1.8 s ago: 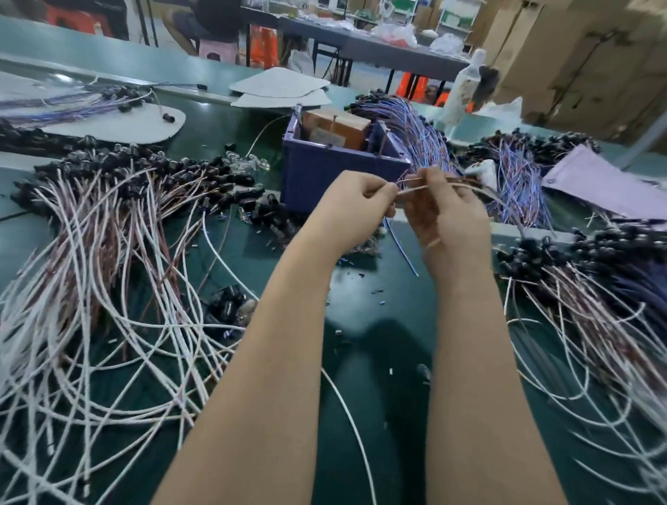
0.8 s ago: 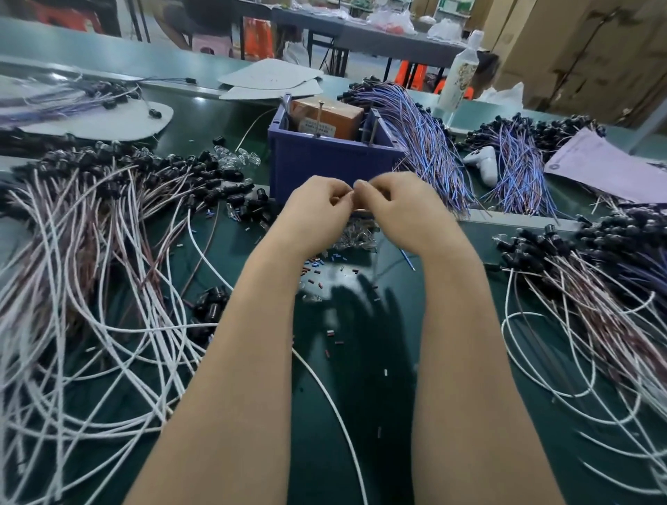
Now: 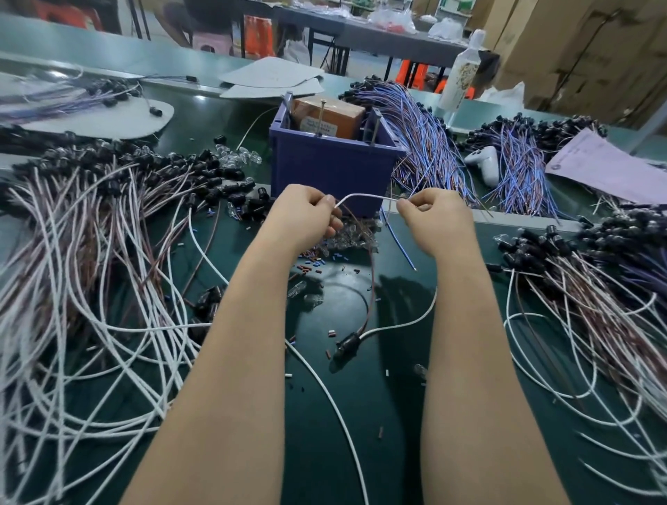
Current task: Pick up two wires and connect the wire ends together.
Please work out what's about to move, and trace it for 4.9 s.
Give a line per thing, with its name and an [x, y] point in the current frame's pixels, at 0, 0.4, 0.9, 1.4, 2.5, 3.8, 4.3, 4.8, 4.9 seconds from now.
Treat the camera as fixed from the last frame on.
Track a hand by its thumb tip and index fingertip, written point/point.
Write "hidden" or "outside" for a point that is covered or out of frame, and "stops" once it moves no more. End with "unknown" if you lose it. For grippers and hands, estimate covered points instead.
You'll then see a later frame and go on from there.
white and brown wire pair with black bulb socket: [349, 345] [349, 344] [371, 299] [374, 288] [383, 259] [334, 315] [324, 324] stops
left hand: [326, 194]/[340, 215] [326, 196]/[346, 208] [336, 172]/[348, 182] [310, 180]/[279, 180] [343, 166]/[363, 187] [293, 165]/[300, 178] [307, 169]/[317, 183] [310, 172]/[318, 178] [312, 172]/[318, 177]
right hand: [399, 198]/[401, 207] [408, 199]/[405, 204] [346, 193]/[346, 217] [355, 198]/[350, 214] [364, 189]/[361, 208] [387, 170]/[370, 172] [373, 181]/[372, 161] stops

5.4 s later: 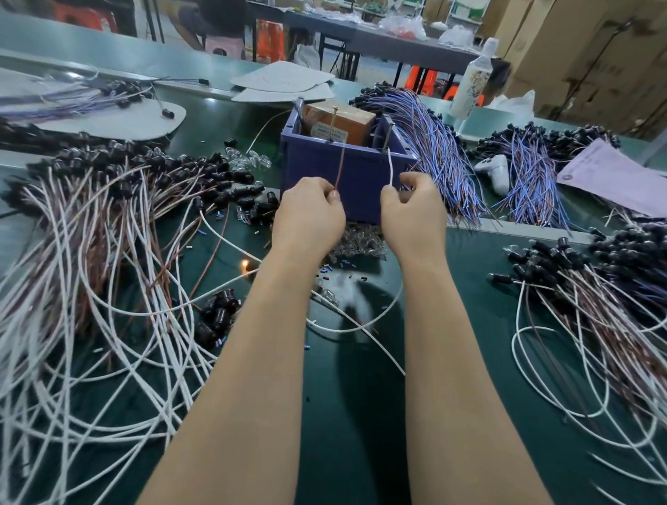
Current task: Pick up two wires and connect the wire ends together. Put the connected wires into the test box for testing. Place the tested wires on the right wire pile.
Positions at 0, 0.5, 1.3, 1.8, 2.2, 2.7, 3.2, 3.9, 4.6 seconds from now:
white and brown wire pair with black bulb socket: [328, 330] [412, 275] [395, 194] [579, 207] outside [620, 305] hidden hidden hidden
white and brown wire pair with black bulb socket: hidden hidden hidden hidden hidden hidden hidden [390, 152] [442, 214]
left hand: [333, 188]/[338, 197] [288, 170]/[298, 194] [307, 159]/[305, 185] [568, 166]/[577, 195] outside [601, 257]/[614, 258] [188, 132]/[194, 119] [370, 142]/[385, 181] [396, 209]/[402, 233]
right hand: [388, 185]/[396, 173] [271, 306]/[293, 288] [397, 187]/[399, 195] [582, 187]/[574, 186] outside [633, 295]/[636, 285] [220, 224]/[217, 239] [412, 72]/[420, 70] [467, 196]/[443, 202]

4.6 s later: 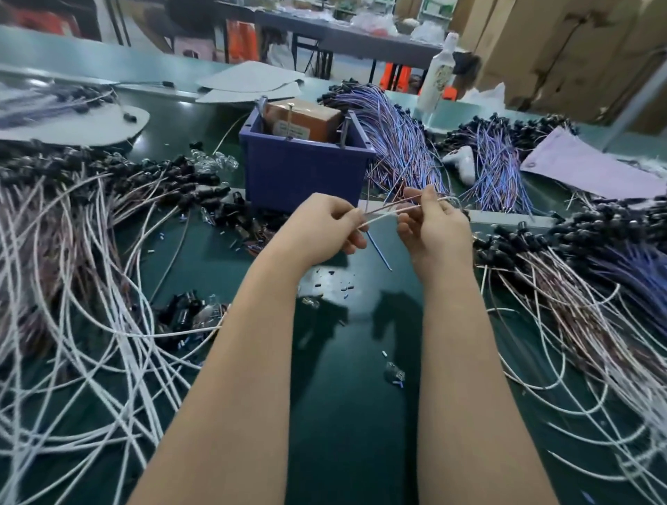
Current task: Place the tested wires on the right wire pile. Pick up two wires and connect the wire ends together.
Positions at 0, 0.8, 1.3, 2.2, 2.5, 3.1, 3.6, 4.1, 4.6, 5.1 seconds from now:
white and brown wire pair with black bulb socket: [401, 205] [379, 214] [383, 215] [381, 216] [379, 213] [357, 215] [349, 243] stops
left hand: [356, 203]/[364, 226] [349, 207]/[355, 223] [352, 211]/[358, 228] [347, 215]/[349, 233] [337, 204]/[343, 219] [285, 152]/[285, 154] [281, 159]/[282, 151] [283, 165]/[288, 155] [289, 165]/[292, 154] [283, 158]/[287, 149]
right hand: [425, 187]/[402, 194] [419, 187]/[400, 212] [394, 199]/[391, 215] [390, 204]/[387, 214] [387, 204]/[384, 210] [400, 164]/[381, 152] [396, 171]/[390, 159] [385, 178]/[379, 166] [387, 180]/[381, 167] [381, 182]/[371, 170]

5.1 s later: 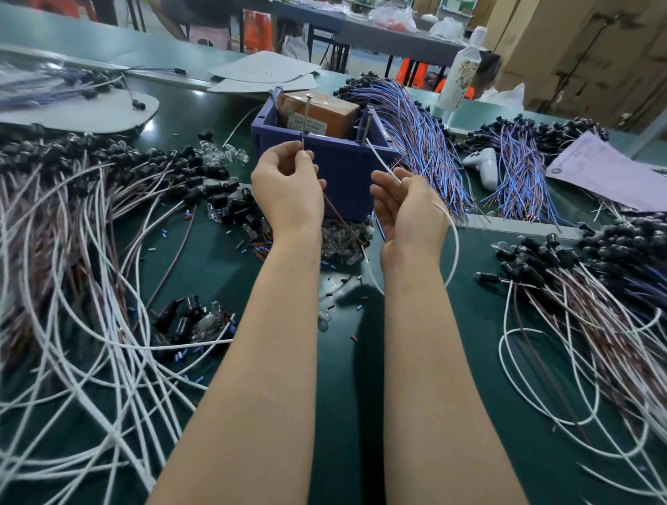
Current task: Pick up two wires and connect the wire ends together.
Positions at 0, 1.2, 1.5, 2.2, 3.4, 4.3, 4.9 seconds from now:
white and brown wire pair with black bulb socket: [363, 247] [364, 245] [363, 246] [352, 259] [310, 290] [292, 271] [289, 272]
left hand: [296, 155]/[301, 145] [306, 152]/[309, 140] [300, 151]/[303, 138] [268, 178]/[285, 197] [349, 225]/[353, 229] [317, 208]/[316, 203] [322, 228]/[335, 214]
right hand: [402, 185]/[392, 171] [398, 186]/[387, 174] [400, 187]/[390, 176] [473, 120]/[428, 118] [356, 212]/[347, 221] [326, 248]/[326, 241] [344, 215]/[346, 214]

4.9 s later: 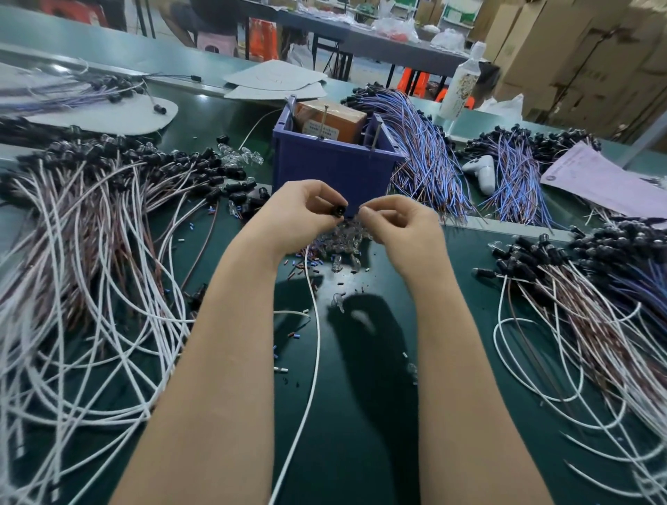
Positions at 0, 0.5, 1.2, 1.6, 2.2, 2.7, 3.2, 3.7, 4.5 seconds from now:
white and brown wire pair with black bulb socket: [306, 260] [302, 269] [313, 278] [311, 281] [313, 285] [313, 288] [305, 307] [305, 332] [314, 290]
left hand: [337, 222]/[349, 210] [345, 209]/[360, 201] [361, 223]/[361, 224] [352, 220]/[357, 223] [351, 222]/[354, 221] [360, 224]/[361, 229] [355, 216]/[361, 226] [358, 216]/[366, 225] [358, 219]/[366, 229]
right hand: [358, 210]/[360, 209] [368, 214]/[362, 214] [376, 201]/[366, 210] [360, 208]/[360, 213] [358, 208]/[355, 213] [368, 211]/[363, 219] stops

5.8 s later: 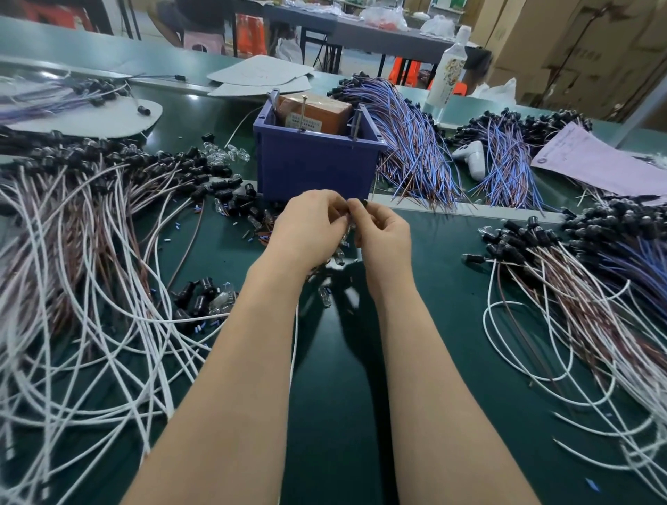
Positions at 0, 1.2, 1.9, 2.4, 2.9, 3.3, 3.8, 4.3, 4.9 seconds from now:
white and brown wire pair with black bulb socket: [297, 310] [317, 283] [313, 280] [310, 302] [308, 282] [303, 279] [312, 295] stops
left hand: [346, 214]/[350, 210] [344, 212]/[350, 196] [344, 209]/[345, 197] [346, 206]/[354, 196] [355, 201]/[356, 205] [354, 207]/[351, 214] [347, 207]/[355, 193] [360, 213]/[362, 203] [354, 218]/[360, 207]
right hand: [354, 203]/[347, 206] [354, 205]/[351, 199] [365, 192]/[365, 188] [352, 193]/[353, 191] [361, 189]/[361, 192] [366, 192]/[363, 198] [371, 194]/[357, 197] [362, 221]/[352, 221] [362, 225]/[351, 225]

